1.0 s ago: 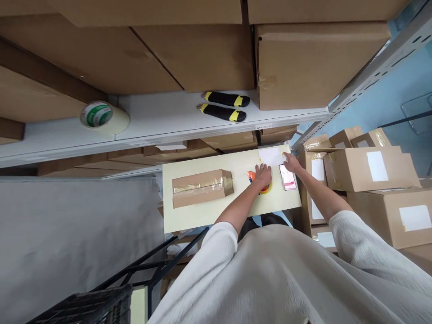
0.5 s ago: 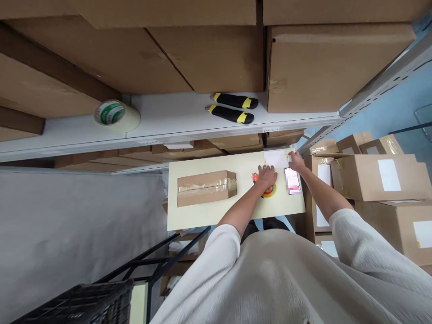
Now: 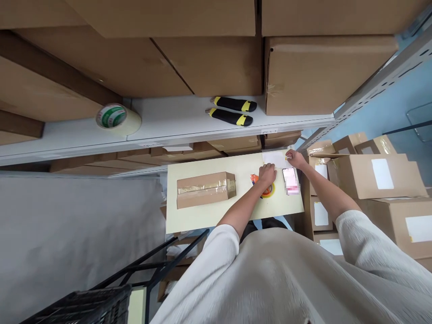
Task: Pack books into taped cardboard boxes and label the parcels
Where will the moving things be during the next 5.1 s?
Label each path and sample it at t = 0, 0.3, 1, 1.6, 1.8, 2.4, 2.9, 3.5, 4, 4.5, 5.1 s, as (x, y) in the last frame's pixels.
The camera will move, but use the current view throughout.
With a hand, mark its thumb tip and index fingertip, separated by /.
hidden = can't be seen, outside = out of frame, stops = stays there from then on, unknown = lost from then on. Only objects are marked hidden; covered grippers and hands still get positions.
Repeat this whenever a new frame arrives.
white label: (272, 158) (280, 160) (278, 160) (276, 163) (272, 162) (258, 161) (258, 163) (249, 165) (221, 180) (211, 191) (211, 190)
strip of white labels: (283, 157) (289, 162) (289, 164) (288, 163) (285, 162) (276, 160) (279, 161) (282, 169) stops
left hand: (223, 172)/(223, 169) (230, 163)/(230, 162) (226, 165)/(228, 167) (216, 163)/(218, 165) (209, 162)/(212, 164) (194, 161)/(199, 162) (198, 163)/(199, 166) (180, 167)/(178, 165) (148, 182)/(146, 178) (141, 196)/(138, 190) (143, 195)/(138, 192)
right hand: (237, 161)/(234, 158) (233, 161)/(230, 157) (231, 165)/(226, 159) (239, 163)/(234, 164) (239, 165)/(234, 165) (236, 166)/(233, 165) (220, 172)/(218, 165) (205, 171)/(202, 169) (171, 180)/(171, 172) (166, 186)/(169, 174) (168, 185)/(168, 174)

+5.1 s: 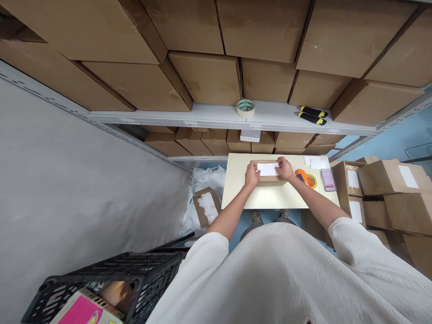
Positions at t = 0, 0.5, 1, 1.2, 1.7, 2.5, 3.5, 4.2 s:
small taped cardboard box: (269, 173) (269, 173) (269, 173) (269, 173) (269, 182) (319, 216) (385, 244) (375, 234)
white label: (268, 169) (268, 170) (266, 172) (267, 172) (269, 180) (318, 210) (395, 239) (385, 229)
left hand: (206, 173)/(206, 169) (207, 173)/(208, 170) (212, 179)/(213, 167) (214, 179)/(212, 166) (208, 177)/(204, 168) (245, 186)/(243, 176) (299, 181)/(316, 173) (302, 169)/(313, 170)
right hand: (225, 169)/(225, 161) (225, 169)/(224, 161) (212, 180)/(214, 168) (213, 178)/(218, 166) (230, 177)/(236, 168) (265, 196)/(277, 186) (313, 204)/(334, 202) (307, 196)/(320, 197)

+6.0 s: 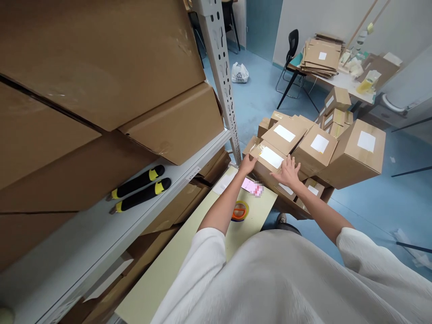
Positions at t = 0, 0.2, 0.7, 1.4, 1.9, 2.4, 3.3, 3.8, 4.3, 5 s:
small taped cardboard box: (269, 161) (270, 161) (270, 161) (268, 163) (276, 167) (242, 149) stops
white label: (271, 157) (271, 157) (271, 157) (269, 159) (280, 166) (242, 163) stops
orange tape dispenser: (238, 212) (238, 212) (238, 212) (238, 212) (238, 212) (238, 212) (216, 178) (206, 177) (123, 196) (65, 184)
left hand: (205, 159)/(202, 156) (206, 159)/(203, 156) (207, 161)/(203, 156) (204, 162)/(201, 158) (206, 168)/(206, 161) (195, 201)/(191, 192) (178, 286)/(172, 275) (165, 283)/(162, 273) (148, 281)/(146, 270) (136, 300)/(131, 290)
right hand: (219, 174)/(229, 168) (219, 175)/(228, 166) (223, 175)/(230, 169) (217, 177)/(226, 169) (220, 176)/(222, 169) (211, 193)/(206, 186) (193, 216)/(190, 208) (190, 217)/(188, 212) (101, 253)/(97, 239) (67, 269)/(35, 267)

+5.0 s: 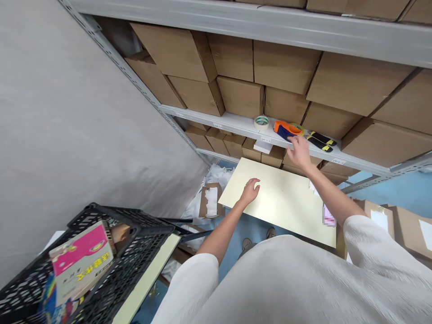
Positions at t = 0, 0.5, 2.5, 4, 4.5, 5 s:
orange tape dispenser: (288, 131) (260, 134) stops
pink and white book: (82, 260) (82, 260) (56, 219) (235, 195) stops
left hand: (206, 188)/(209, 183) (182, 202)/(184, 195) (43, 288)/(40, 276) (181, 206)/(185, 198) (190, 197)/(194, 192) (189, 195)/(193, 189)
right hand: (236, 150)/(234, 140) (199, 187)/(194, 185) unknown

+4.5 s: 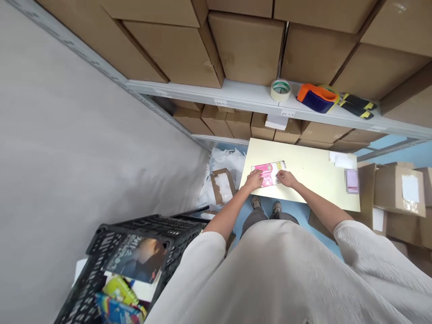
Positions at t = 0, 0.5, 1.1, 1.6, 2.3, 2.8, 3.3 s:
pink and white book: (269, 174) (268, 177) (261, 164) (260, 163) (260, 158) (257, 164) (260, 167)
left hand: (210, 179)/(212, 173) (207, 178)/(209, 170) (207, 178)/(208, 168) (207, 180)/(208, 168) (209, 155)/(210, 155) (194, 160)/(193, 157) (201, 153)/(203, 158)
right hand: (227, 178)/(225, 177) (222, 180)/(222, 175) (217, 170)/(221, 163) (219, 166)/(222, 164) (208, 167)/(210, 159) (227, 159)/(228, 156) (221, 163)/(219, 164)

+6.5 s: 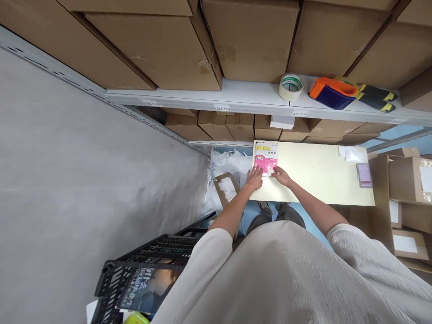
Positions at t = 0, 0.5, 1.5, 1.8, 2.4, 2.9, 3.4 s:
pink and white book: (265, 158) (264, 157) (276, 161) stops
black and yellow utility knife: (375, 103) (375, 103) (375, 103) (375, 103) (369, 98) (377, 123) (338, 183)
left hand: (209, 182)/(212, 170) (208, 181)/(210, 168) (221, 181)/(223, 171) (236, 184)/(237, 174) (254, 182)/(254, 174) (255, 183)/(258, 177) (253, 193)/(255, 188)
right hand: (220, 175)/(219, 170) (218, 173)/(218, 168) (244, 176)/(241, 173) (255, 175)/(251, 171) (311, 105)/(312, 104) (315, 130)/(319, 126) (287, 181)/(288, 179)

